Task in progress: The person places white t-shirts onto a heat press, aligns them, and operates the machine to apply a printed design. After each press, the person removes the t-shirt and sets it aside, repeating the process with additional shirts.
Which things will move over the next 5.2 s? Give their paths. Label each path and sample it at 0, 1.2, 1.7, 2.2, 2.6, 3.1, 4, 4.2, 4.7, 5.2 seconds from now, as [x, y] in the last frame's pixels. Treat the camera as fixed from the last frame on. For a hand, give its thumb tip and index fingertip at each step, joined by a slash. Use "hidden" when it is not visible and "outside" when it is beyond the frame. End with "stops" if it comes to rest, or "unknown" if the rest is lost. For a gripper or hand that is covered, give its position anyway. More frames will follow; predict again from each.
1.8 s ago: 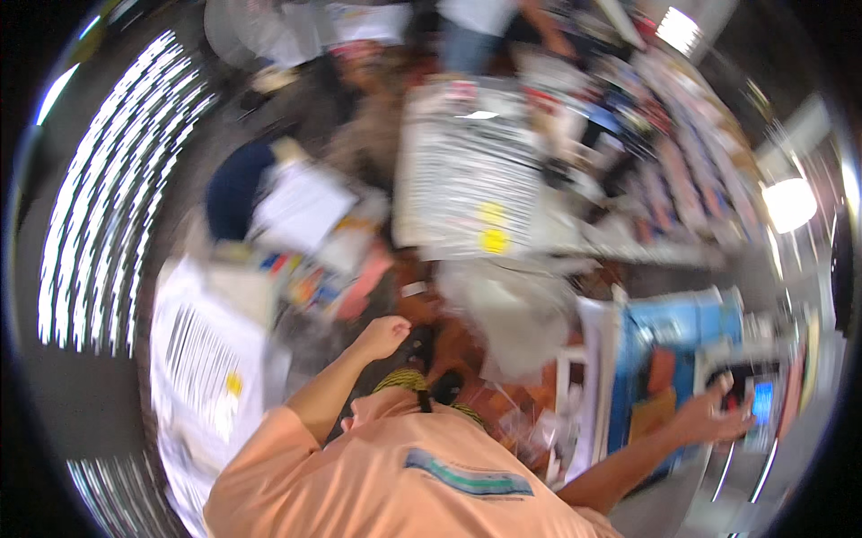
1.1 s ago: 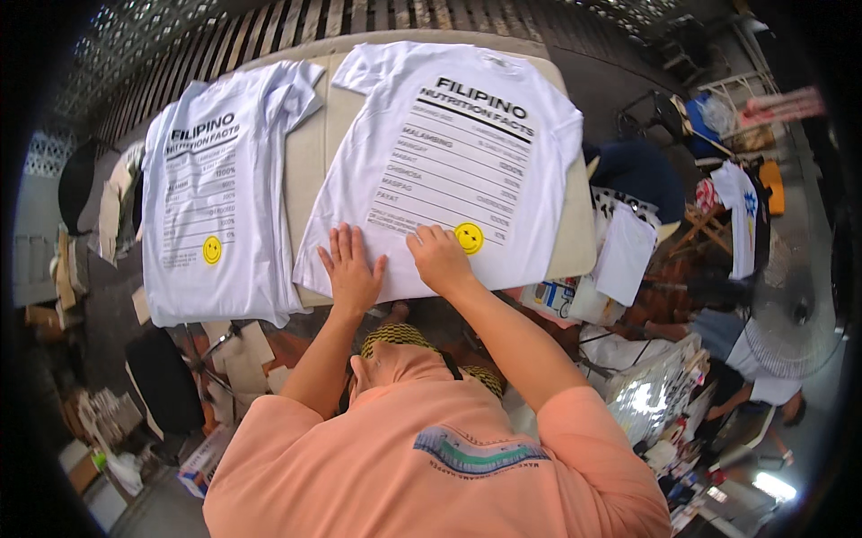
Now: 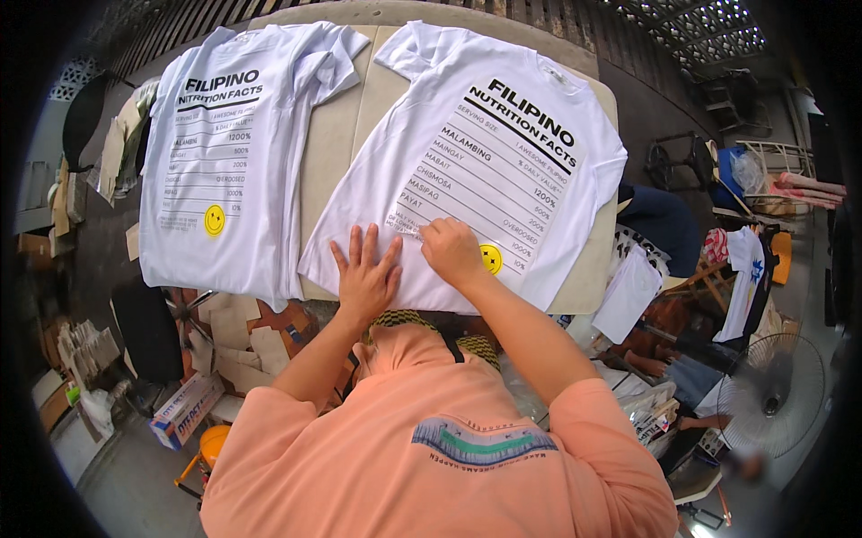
white printed t-shirt: [478, 175] [478, 175] [448, 173] [535, 378] [459, 494] outside outside outside outside outside
translucent transfer film: [482, 175] [616, 250] [481, 452] [505, 451] [505, 451] hidden hidden hidden hidden hidden
left hand: [397, 270]/[397, 240] [426, 241]/[429, 200] [444, 80]/[439, 64] [487, 367]/[500, 360] [468, 489]/[487, 479] [407, 528]/[411, 530] outside outside [347, 533]/[370, 537] [337, 527]/[343, 536]
right hand: [427, 242]/[426, 235] [643, 324]/[647, 325] [419, 463]/[420, 459] [482, 439]/[497, 445] [398, 482]/[407, 478] [249, 504]/[254, 506] outside outside [267, 518]/[254, 520] [269, 514]/[259, 519]

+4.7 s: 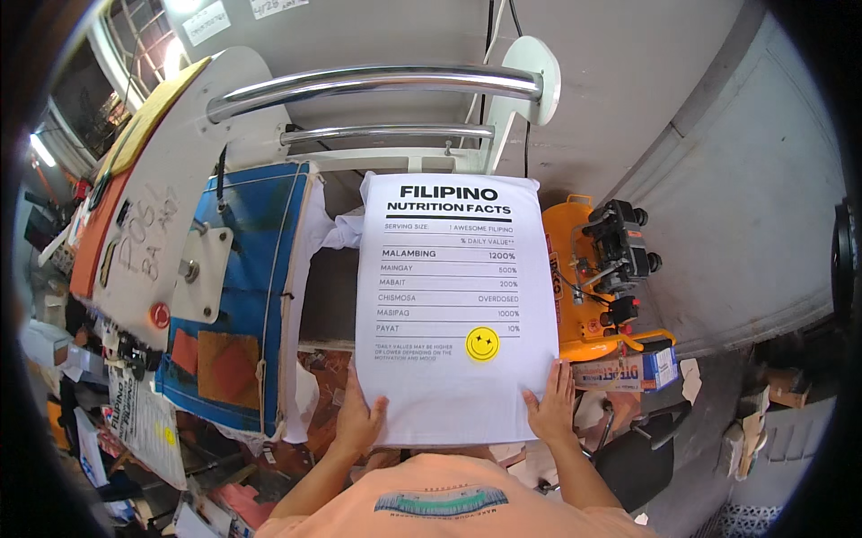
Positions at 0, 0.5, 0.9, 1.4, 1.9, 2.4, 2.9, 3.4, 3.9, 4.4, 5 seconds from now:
heat press head with blue platen: [195, 256] [195, 256] [200, 253] [202, 266] [324, 284] [490, 254] [484, 266] [479, 287] stops
white printed t-shirt: [455, 307] [446, 334] [420, 395] stops
white printed t-shirt: [317, 242] [317, 242] [317, 242] [317, 242] [317, 242] [317, 242] [240, 306] [224, 328] hidden outside outside
left hand: [382, 397]/[349, 368] [395, 429]/[389, 400] [163, 359]/[153, 349] [188, 350]/[159, 335] [232, 396]/[216, 376] [185, 341]/[197, 345] [182, 379]/[188, 381] [129, 384]/[136, 380] unknown
right hand: [528, 390]/[559, 361] [517, 409]/[545, 380] [459, 425]/[482, 395] [430, 474]/[432, 466] [333, 417]/[367, 375] [552, 357]/[611, 343] [567, 345]/[614, 341] [315, 384]/[319, 382] unknown

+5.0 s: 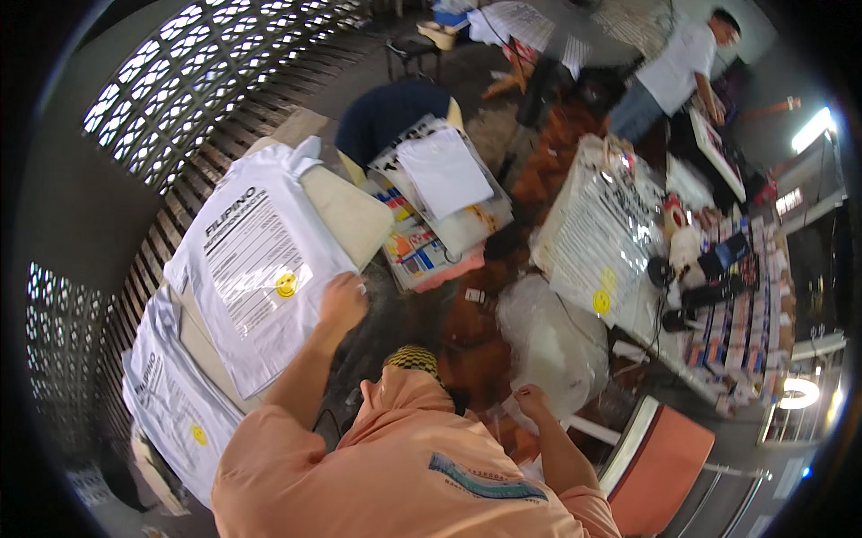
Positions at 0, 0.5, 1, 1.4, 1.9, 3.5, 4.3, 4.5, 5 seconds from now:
plain white t-shirt: [444, 172] [441, 170] [493, 323] [554, 460] [445, 506] [648, 467] [627, 463] [624, 462] [620, 460]
left hand: [361, 292]/[361, 281] [440, 207]/[439, 209] [445, 304]/[458, 300] [527, 453]/[546, 455] [468, 497]/[491, 495] [703, 382]/[711, 375] [671, 389]/[661, 389] [666, 382]/[656, 377] [666, 374]/[662, 372]
right hand: [510, 394]/[515, 391] [477, 454]/[482, 454] [547, 344]/[544, 334] [563, 495]/[584, 495] [406, 537]/[406, 536] outside outside/[582, 531] outside/[560, 533] outside

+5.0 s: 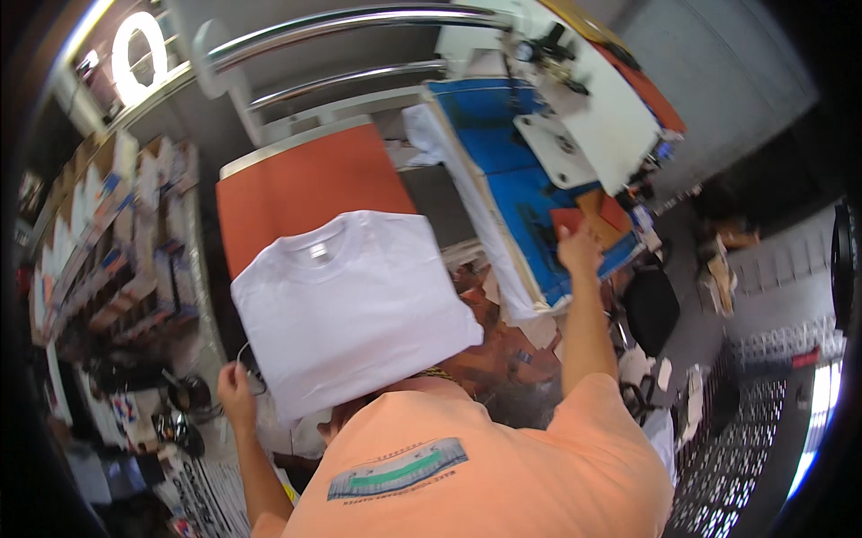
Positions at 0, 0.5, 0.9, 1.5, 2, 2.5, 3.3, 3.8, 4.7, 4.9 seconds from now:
plain white t-shirt: [350, 309] [350, 309] [355, 315] [354, 317] [356, 314] [354, 310] [333, 318] [345, 312] stops
small red silicone pad: [567, 222] [355, 306] [293, 203] hidden hidden hidden hidden hidden hidden hidden
small neck label transfer: hidden hidden hidden hidden hidden hidden hidden [336, 324] [323, 259] [321, 254]
left hand: [238, 366]/[241, 366] [322, 296]/[322, 282] [270, 207]/[272, 199] [305, 251]/[300, 244] [303, 247]/[296, 241] [329, 290]/[317, 280] [234, 425]/[229, 429] [358, 347]/[345, 333] [319, 287]/[311, 270] [319, 286]/[310, 263]
right hand: [566, 228]/[589, 221] [370, 304]/[370, 286] [339, 240]/[338, 235] [338, 235]/[334, 233] [340, 234]/[336, 228] [340, 274]/[338, 261] [341, 318]/[332, 308] [335, 328]/[332, 326] [346, 281]/[343, 259] [345, 280]/[339, 253]

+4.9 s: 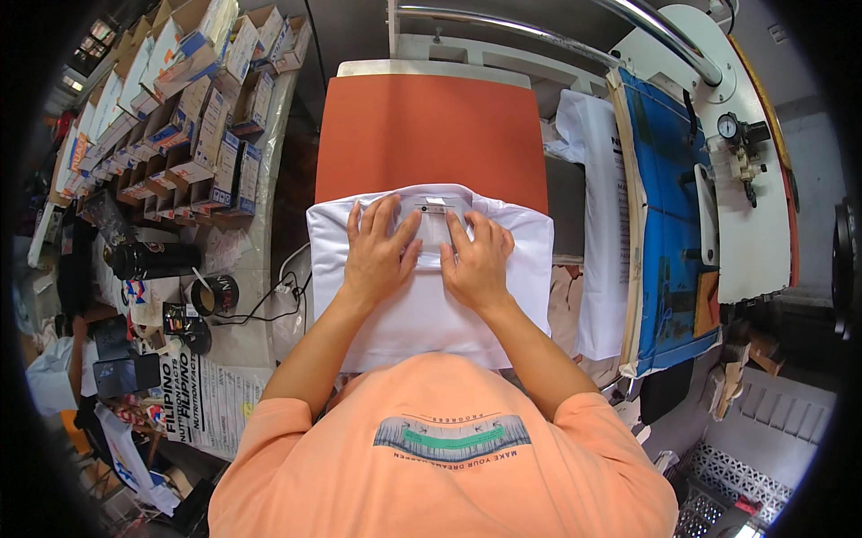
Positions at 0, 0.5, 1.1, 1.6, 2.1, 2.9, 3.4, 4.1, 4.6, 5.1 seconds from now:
heat press head with blue platen: [703, 204] [703, 204] [703, 204] [703, 204] [702, 210] [562, 221] [470, 202] stops
white printed t-shirt: [602, 226] [602, 226] [602, 226] [602, 226] [602, 226] [602, 226] [602, 226] [697, 339] outside outside
left hand: [416, 244]/[417, 216] [417, 243]/[417, 213] [415, 241]/[416, 214] [400, 204]/[406, 191] [279, 312]/[278, 308] [366, 388]/[366, 388] [430, 398]/[430, 394] [608, 450]/[617, 428] outside [674, 521]/[671, 524]
right hand: [447, 248]/[453, 217] [446, 248]/[453, 214] [446, 245]/[454, 212] [497, 211]/[501, 206] [730, 282]/[723, 288] [549, 328]/[667, 302] [639, 296]/[663, 283] [782, 294]/[782, 260] unknown

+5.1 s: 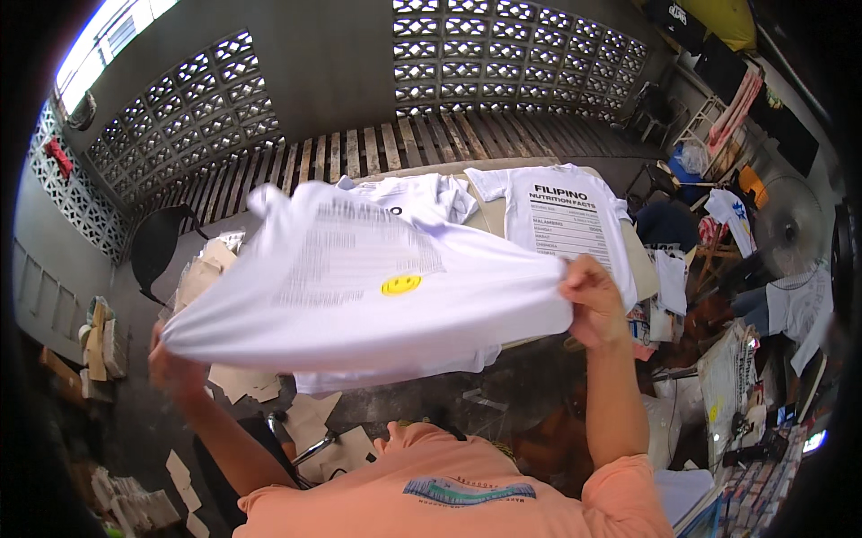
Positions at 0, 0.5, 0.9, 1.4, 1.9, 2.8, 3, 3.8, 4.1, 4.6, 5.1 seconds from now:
white printed t-shirt: [370, 282] [338, 112] [350, 181] [389, 270] [389, 270] hidden hidden hidden hidden hidden hidden
black mug with stirrer: [730, 450] [730, 450] [730, 450] [730, 450] [730, 450] [727, 455] [724, 456] [748, 458] [771, 457] hidden hidden
left hand: [178, 328]/[177, 310] [119, 175]/[134, 157] [215, 284]/[219, 285] [354, 316]/[353, 304] [568, 407]/[568, 400] [726, 456]/[737, 456] [724, 461]/[737, 463] [755, 458]/[769, 456] unknown
right hand: [572, 284]/[585, 269] [550, 42]/[548, 30] [498, 214]/[498, 209] [508, 401]/[507, 397] [747, 505]/[752, 500] outside outside stops

